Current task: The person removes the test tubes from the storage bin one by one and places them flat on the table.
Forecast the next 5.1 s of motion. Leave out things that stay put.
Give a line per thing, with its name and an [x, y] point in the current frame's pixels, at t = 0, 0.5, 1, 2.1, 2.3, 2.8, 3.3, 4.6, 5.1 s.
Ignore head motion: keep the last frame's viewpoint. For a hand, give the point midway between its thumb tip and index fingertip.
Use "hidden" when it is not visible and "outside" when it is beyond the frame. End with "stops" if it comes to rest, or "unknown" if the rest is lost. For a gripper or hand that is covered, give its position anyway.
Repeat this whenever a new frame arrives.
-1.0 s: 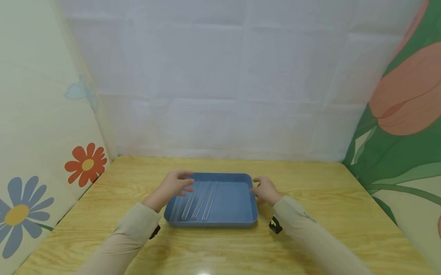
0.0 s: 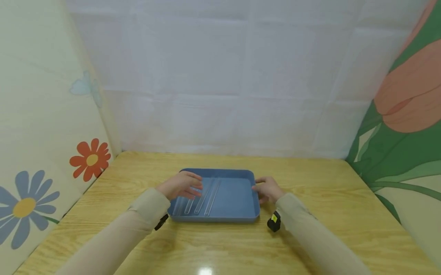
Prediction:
clear glass test tube: [213, 197] [213, 197] [213, 197] [217, 196] [217, 197] [217, 195] [217, 191] [202, 190] [194, 189]
left hand: [194, 181] [201, 182] [204, 184] [212, 198] [213, 199] [212, 195] [213, 186] [198, 183] [190, 182]

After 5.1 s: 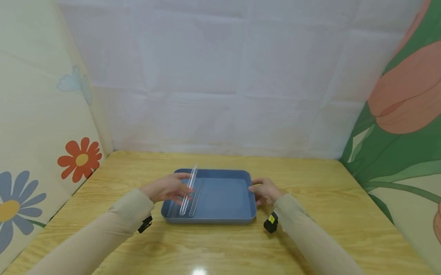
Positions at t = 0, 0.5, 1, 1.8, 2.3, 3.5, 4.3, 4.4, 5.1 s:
clear glass test tube: [189, 190] [181, 192] [172, 190] [161, 188] [158, 190] [155, 191] [157, 192] stops
left hand: [185, 183] [177, 185] [168, 183] [158, 182] [155, 185] [150, 187] [152, 188] stops

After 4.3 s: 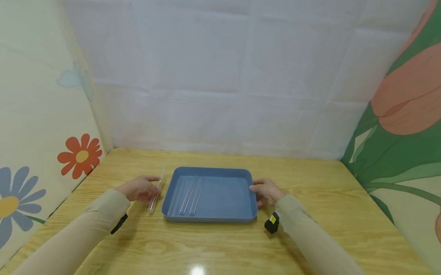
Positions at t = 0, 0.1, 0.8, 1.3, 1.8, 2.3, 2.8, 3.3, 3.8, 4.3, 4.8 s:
left hand: [152, 186] [152, 187] [155, 189] [155, 189] [154, 188] [153, 188] [147, 188] [145, 185] [152, 178] [163, 181] [172, 183]

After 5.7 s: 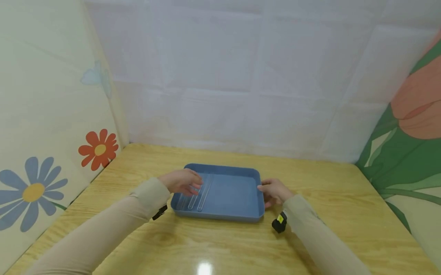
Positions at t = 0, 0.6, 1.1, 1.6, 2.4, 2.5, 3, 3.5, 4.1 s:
clear glass test tube: [205, 193] [205, 193] [205, 193] [206, 193] [207, 193] [207, 193] [206, 190] [204, 186] [194, 186]
left hand: [195, 181] [201, 181] [201, 184] [203, 191] [202, 193] [201, 194] [201, 188] [200, 181] [191, 175]

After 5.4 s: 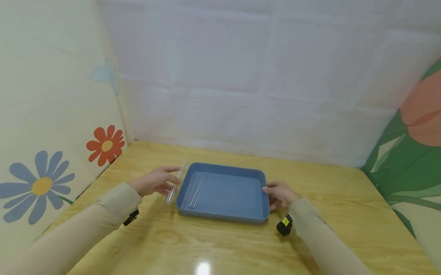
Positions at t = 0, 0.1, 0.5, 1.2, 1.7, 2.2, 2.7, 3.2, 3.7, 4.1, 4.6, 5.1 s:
clear glass test tube: [177, 183] [175, 181] [169, 181] [163, 180] stops
left hand: [173, 176] [172, 175] [167, 175] [161, 173] [156, 175] [154, 176] [155, 176] [156, 178] [156, 180] [156, 179] [152, 181] [143, 177]

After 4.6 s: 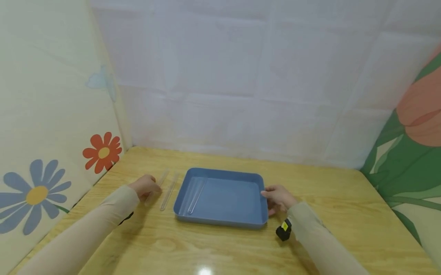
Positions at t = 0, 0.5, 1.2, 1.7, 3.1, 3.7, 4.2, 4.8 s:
left hand: [149, 187] [140, 183] [148, 179] [163, 185] [191, 185] [197, 186] [198, 193] [197, 195]

